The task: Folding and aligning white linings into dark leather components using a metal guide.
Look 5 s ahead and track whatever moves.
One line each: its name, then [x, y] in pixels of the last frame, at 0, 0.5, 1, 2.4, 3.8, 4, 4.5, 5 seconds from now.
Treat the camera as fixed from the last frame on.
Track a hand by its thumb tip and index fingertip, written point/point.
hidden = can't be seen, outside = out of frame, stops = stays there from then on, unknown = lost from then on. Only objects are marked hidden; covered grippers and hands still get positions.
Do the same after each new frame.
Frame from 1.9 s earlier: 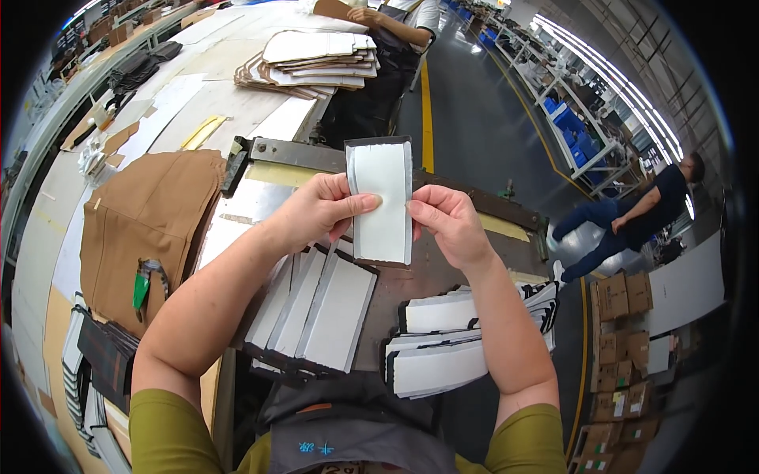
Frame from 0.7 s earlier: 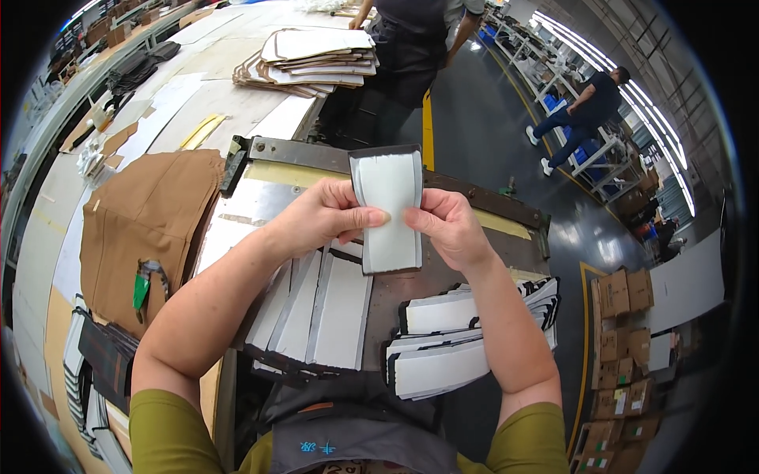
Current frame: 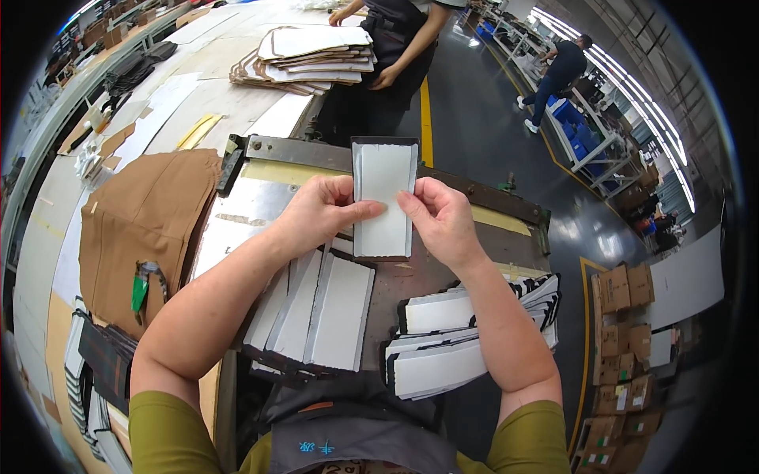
dark leather panel with white lining: [384, 198] [355, 184] [301, 313] stops
dark leather panel with white lining: [439, 369] [439, 369] [465, 363] [428, 305] [380, 221] [374, 223] [410, 210] [392, 217]
left hand: [383, 205]/[377, 209] [338, 140]/[336, 127] [393, 409]/[448, 370] [392, 272]/[409, 267] [350, 219]/[373, 198] [350, 216]/[367, 198] [378, 210]/[381, 194] [356, 220]/[364, 206]
right hand: [399, 194]/[400, 202] [399, 193]/[399, 202] [425, 169]/[419, 169] [416, 319]/[424, 279] [388, 234]/[373, 208] [386, 228]/[376, 204] [403, 205]/[390, 184] [395, 221]/[380, 198]

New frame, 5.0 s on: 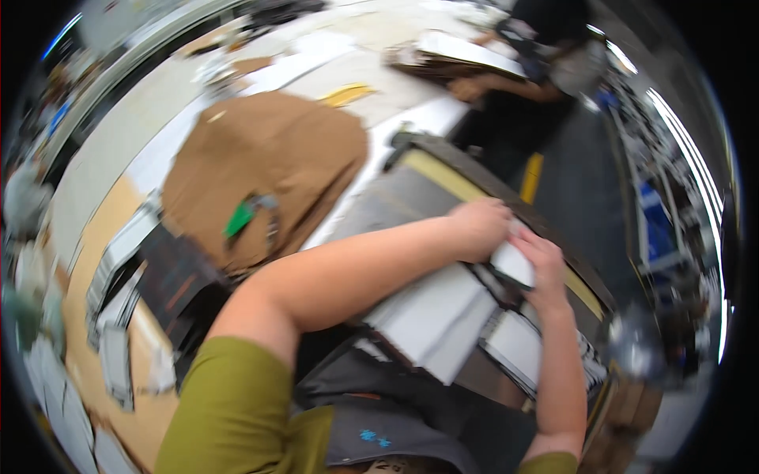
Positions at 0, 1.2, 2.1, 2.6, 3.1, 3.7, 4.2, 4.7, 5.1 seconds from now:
dark leather panel with white lining: [512, 257] [501, 262] [517, 236] [502, 247] [508, 250] [506, 256] [505, 243] [456, 278] [400, 244]
left hand: [483, 245]/[492, 236] [481, 236]/[501, 234] [489, 241]/[511, 239] [478, 230]/[503, 230] [483, 232]/[505, 232] [481, 239]/[500, 242] [482, 222]/[504, 231] [425, 235]/[464, 246] [377, 216]/[401, 192]
right hand: [514, 262]/[511, 236] [514, 264]/[508, 241] [514, 260]/[521, 245] [513, 258]/[512, 236] [511, 260]/[509, 237] [505, 265]/[508, 245] [515, 260]/[525, 231] [565, 268]/[564, 245] [495, 364]/[498, 341]

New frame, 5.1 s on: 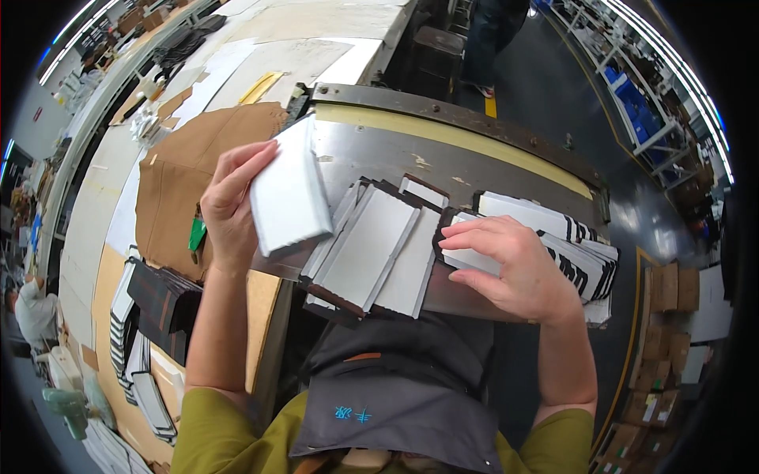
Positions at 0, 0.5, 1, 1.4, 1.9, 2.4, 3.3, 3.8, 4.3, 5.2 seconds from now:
dark leather panel with white lining: [368, 250] [368, 250] [382, 225] [412, 239] [420, 234] stops
dark leather panel with white lining: [291, 192] [300, 211] [310, 212] [363, 243] [379, 242] [375, 247] stops
dark leather panel with white lining: [477, 246] [477, 246] [477, 246] [477, 246] [477, 246] [492, 242] [621, 74] [450, 163] [448, 163] [438, 171]
left hand: [274, 179]/[277, 148] [306, 203]/[306, 174] [313, 211]/[311, 177] [339, 235]/[370, 213] [380, 278]/[400, 267] [384, 273]/[399, 261] [477, 249]/[493, 218] [417, 160]/[427, 151] [413, 160]/[427, 137] [411, 158]/[428, 145]
right hand: [458, 277]/[448, 249] [394, 237]/[417, 196] [421, 182]/[420, 190] [424, 207]/[435, 205] [482, 282]/[497, 237] [488, 267]/[503, 233] [587, 88]/[583, 97] [460, 175]/[445, 154] [459, 183]/[443, 154] [464, 164]/[459, 149]

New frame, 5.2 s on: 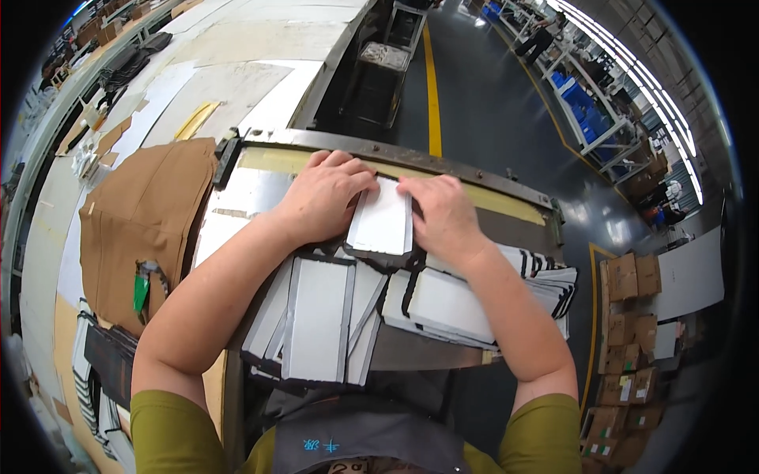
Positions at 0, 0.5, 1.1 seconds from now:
dark leather panel with white lining: [382, 220] [392, 165] [381, 191]
left hand: [354, 203]/[372, 189] [375, 170]/[379, 130] [358, 211]/[389, 200]
right hand: [410, 207]/[404, 191] [420, 187]/[419, 185] [395, 214]/[385, 179]

